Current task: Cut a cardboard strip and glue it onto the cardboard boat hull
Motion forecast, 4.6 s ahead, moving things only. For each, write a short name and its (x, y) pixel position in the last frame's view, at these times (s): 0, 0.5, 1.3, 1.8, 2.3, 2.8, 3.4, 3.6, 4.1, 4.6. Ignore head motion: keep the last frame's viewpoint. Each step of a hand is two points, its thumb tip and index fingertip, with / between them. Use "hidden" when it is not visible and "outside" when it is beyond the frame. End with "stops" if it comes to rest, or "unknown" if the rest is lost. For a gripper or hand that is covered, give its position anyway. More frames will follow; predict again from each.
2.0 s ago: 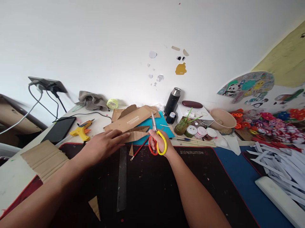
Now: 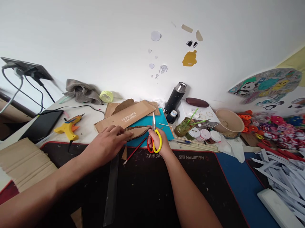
left hand: (124, 139)/(135, 134) (128, 138)/(136, 134) (125, 137)/(137, 133) (126, 136)/(136, 133) (125, 137)/(139, 131) (126, 137)/(137, 133) (128, 138)/(135, 132) stops

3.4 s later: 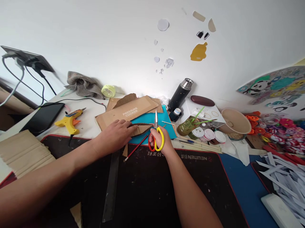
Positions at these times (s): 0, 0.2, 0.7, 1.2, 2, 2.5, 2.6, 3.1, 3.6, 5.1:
scissors with red and yellow handles: (156, 130) (156, 130) (157, 131) (156, 130) (156, 130) (157, 130) (156, 130) (159, 130) (154, 134) (140, 147)
pointed corrugated cardboard strip: (134, 130) (135, 130) (135, 130) (135, 129) (131, 129) (127, 130) (125, 129) (115, 120) (113, 130) (97, 109)
left hand: (129, 135)/(136, 129) (131, 133)/(135, 131) (131, 133)/(134, 132) (131, 133)/(136, 131) (128, 134)/(134, 128) (127, 132)/(130, 129) (125, 130)/(129, 128) (122, 123)/(119, 106) (118, 121)/(123, 120) (116, 120)/(112, 124)
right hand: (149, 129)/(151, 132) (149, 129)/(152, 133) (149, 129)/(152, 133) (149, 128)/(151, 132) (150, 127)/(149, 123) (149, 127)/(148, 124) (149, 127)/(148, 124) (151, 126)/(150, 124) (146, 129)/(144, 128) (130, 142)/(127, 142)

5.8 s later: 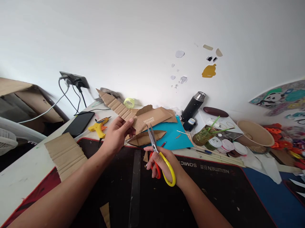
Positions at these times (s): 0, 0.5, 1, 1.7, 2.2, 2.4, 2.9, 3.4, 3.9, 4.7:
pointed corrugated cardboard strip: (122, 111) (127, 111) stops
left hand: (137, 119)/(130, 123) (140, 121)/(133, 125) (140, 122)/(136, 123) (142, 123)/(138, 125) stops
right hand: (151, 150)/(143, 150) (145, 156)/(141, 153) (145, 154)/(141, 152) (143, 155)/(140, 153) (144, 156)/(140, 154) (144, 155)/(140, 154) (144, 155)/(140, 154) (143, 155)/(140, 154) (143, 155)/(142, 156) (143, 155)/(145, 162)

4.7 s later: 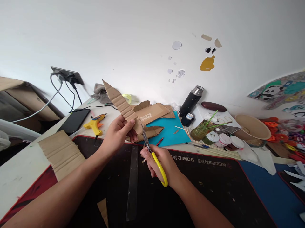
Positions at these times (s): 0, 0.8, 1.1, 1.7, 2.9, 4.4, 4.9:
left hand: (139, 119)/(133, 122) (139, 119)/(134, 121) (138, 119)/(134, 121) (140, 120)/(134, 121) (141, 122)/(135, 123) (143, 123)/(138, 125) (143, 123)/(138, 125)
right hand: (139, 151)/(142, 157) (141, 150)/(144, 159) (136, 154)/(140, 156) (138, 151)/(143, 158) (133, 160)/(140, 157) (141, 151)/(145, 159) (133, 160)/(141, 157)

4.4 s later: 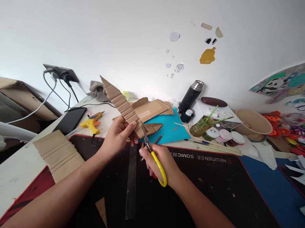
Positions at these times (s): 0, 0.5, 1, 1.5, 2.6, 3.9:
pointed corrugated cardboard strip: (123, 107) (124, 106) (124, 107) (125, 107) (128, 111) (128, 109)
right hand: (139, 149)/(144, 158) (130, 159)/(139, 155) (138, 149)/(145, 158) (140, 150)/(144, 159) (139, 149)/(144, 158) (132, 157)/(141, 158)

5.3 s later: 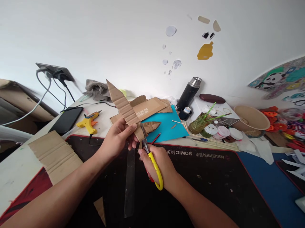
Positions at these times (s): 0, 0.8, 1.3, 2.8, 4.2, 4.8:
scissors with red and yellow handles: (149, 153) (150, 151) (151, 151) (162, 142) (152, 149) (144, 157)
pointed corrugated cardboard strip: (126, 110) (128, 112) (130, 114) (128, 114) (117, 104) (114, 103)
left hand: (140, 124)/(133, 127) (143, 126)/(136, 130) (144, 127)/(138, 130) (143, 125)/(136, 129) (125, 111)/(121, 117) (117, 107)/(118, 111)
right hand: (138, 149)/(141, 159) (133, 153)/(140, 155) (138, 148)/(142, 157) (152, 133)/(151, 144) (139, 146)/(140, 154) (129, 161)/(135, 163)

